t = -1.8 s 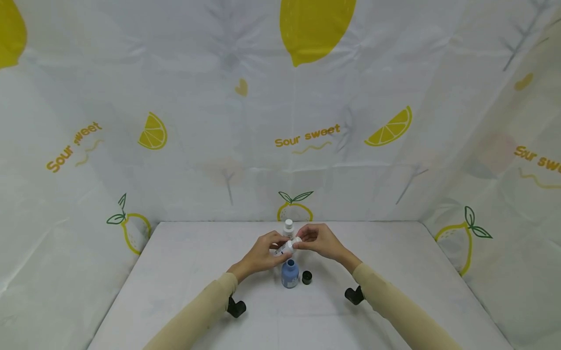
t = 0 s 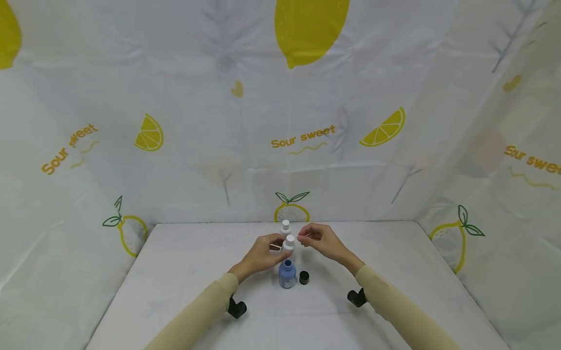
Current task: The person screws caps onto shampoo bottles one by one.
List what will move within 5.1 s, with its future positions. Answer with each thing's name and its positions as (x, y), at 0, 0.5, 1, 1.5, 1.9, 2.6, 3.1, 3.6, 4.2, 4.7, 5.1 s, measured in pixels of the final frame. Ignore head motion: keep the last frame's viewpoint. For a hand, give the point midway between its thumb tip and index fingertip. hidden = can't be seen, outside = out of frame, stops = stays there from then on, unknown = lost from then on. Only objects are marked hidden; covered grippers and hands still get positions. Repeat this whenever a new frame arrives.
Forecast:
left hand: (297, 249) (294, 250) (294, 252) (294, 251) (290, 252) (285, 265) (292, 277) stops
right hand: (306, 239) (311, 240) (311, 243) (312, 244) (312, 245) (312, 252) (314, 260) (317, 265) (315, 272) (310, 279) (311, 278)

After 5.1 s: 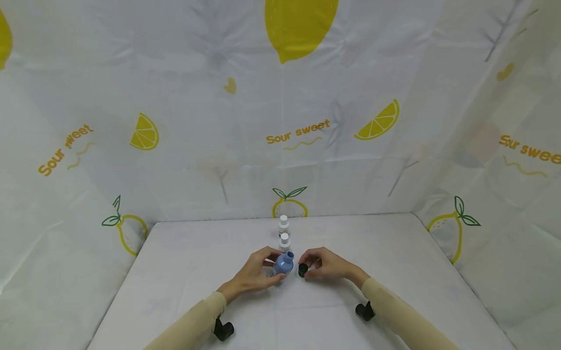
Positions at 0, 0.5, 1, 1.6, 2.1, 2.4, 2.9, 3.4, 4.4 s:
black bottle cap: (302, 269) (303, 262) (301, 256) (301, 254) (296, 254) stops
right hand: (309, 272) (309, 264) (305, 259) (302, 258) (299, 258) stops

